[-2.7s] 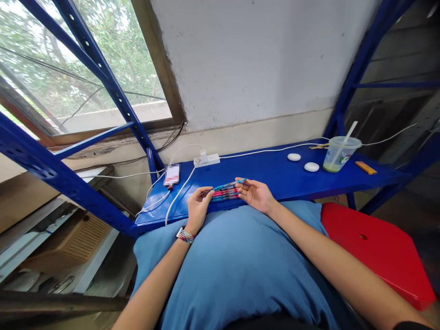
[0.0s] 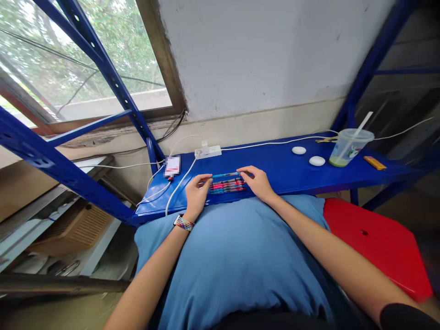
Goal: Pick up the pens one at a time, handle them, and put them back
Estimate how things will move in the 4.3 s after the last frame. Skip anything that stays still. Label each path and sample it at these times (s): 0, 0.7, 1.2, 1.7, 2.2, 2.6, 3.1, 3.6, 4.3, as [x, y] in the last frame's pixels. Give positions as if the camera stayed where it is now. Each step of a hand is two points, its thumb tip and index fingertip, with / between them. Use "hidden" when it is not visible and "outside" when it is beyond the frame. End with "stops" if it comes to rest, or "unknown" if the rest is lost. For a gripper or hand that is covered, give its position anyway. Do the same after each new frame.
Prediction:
left hand: [212, 178]/[212, 176] [209, 182]/[214, 180] [209, 181]/[214, 180] [211, 180]/[216, 172] [210, 183]/[214, 177] [213, 189]/[216, 185] [213, 188]/[217, 185] [214, 188]/[217, 185] [217, 181]/[217, 182]
right hand: [241, 172]/[237, 172] [241, 178]/[233, 176] [239, 178]/[232, 174] [235, 174]/[228, 169] [234, 181]/[229, 183] [233, 189]/[231, 192] [234, 194]/[230, 191] [233, 191]/[231, 192] [233, 177]/[233, 176]

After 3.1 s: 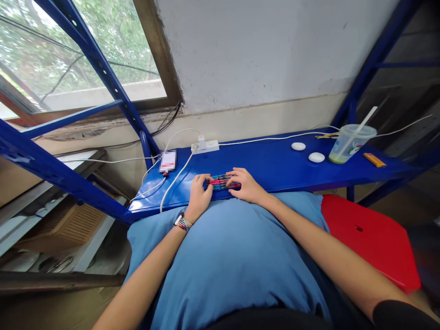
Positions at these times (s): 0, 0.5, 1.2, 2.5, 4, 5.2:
left hand: [210, 185]/[213, 182] [210, 185]/[214, 182] [214, 178]/[214, 178] [213, 177]/[213, 180] [206, 173]/[207, 173] [212, 176]/[212, 175]
right hand: [231, 191]/[227, 188] [231, 188]/[228, 188] [231, 173]/[231, 172] [237, 169]/[237, 167] [245, 162]/[246, 162] [236, 169]/[236, 168]

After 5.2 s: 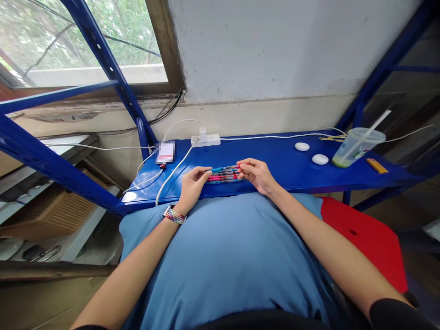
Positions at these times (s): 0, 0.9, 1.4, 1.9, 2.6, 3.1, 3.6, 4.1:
right hand: [239, 166]/[239, 165] [237, 168]/[236, 167] [237, 168]/[236, 167] [237, 168]/[236, 166] [244, 161]/[238, 159] [246, 160]/[242, 158] stops

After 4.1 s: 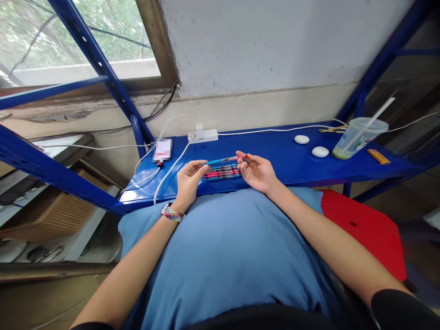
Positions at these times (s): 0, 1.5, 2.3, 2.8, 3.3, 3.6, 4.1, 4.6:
left hand: [209, 167]/[207, 162] [209, 167]/[206, 163] [206, 164]/[209, 161] [206, 167]/[210, 166] [201, 158]/[205, 156] [204, 155]/[209, 154] [204, 159]/[212, 159] [207, 159]/[215, 158]
right hand: [245, 156]/[240, 152] [245, 157]/[243, 153] [234, 158]/[229, 158] [236, 162]/[230, 164] [240, 157]/[233, 150] [233, 161]/[226, 153] [233, 164]/[225, 157] [232, 163]/[224, 156]

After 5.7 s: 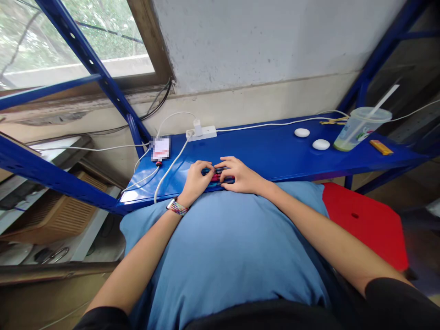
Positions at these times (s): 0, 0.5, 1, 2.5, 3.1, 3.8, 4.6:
blue pen with clear barrel: hidden [220, 166] [222, 158] [221, 154] [223, 152] [224, 158] [223, 157]
left hand: [212, 172]/[216, 173] [213, 164]/[216, 169] [211, 162]/[211, 163] [203, 157]/[202, 157] [201, 157]/[201, 154] [210, 161]/[210, 164] [210, 161]/[210, 155]
right hand: [224, 185]/[222, 186] [225, 176]/[223, 177] [233, 154]/[233, 155] [238, 147]/[240, 151] [244, 142]/[249, 148] [236, 147]/[240, 153] [235, 147]/[240, 153]

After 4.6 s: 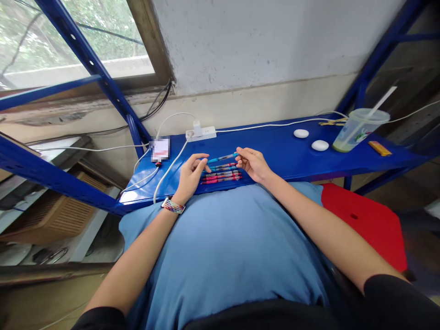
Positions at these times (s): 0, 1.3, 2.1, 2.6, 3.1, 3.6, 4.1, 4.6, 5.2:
right hand: [234, 147]/[239, 154] [239, 152]/[232, 148] [241, 152]/[236, 148] stops

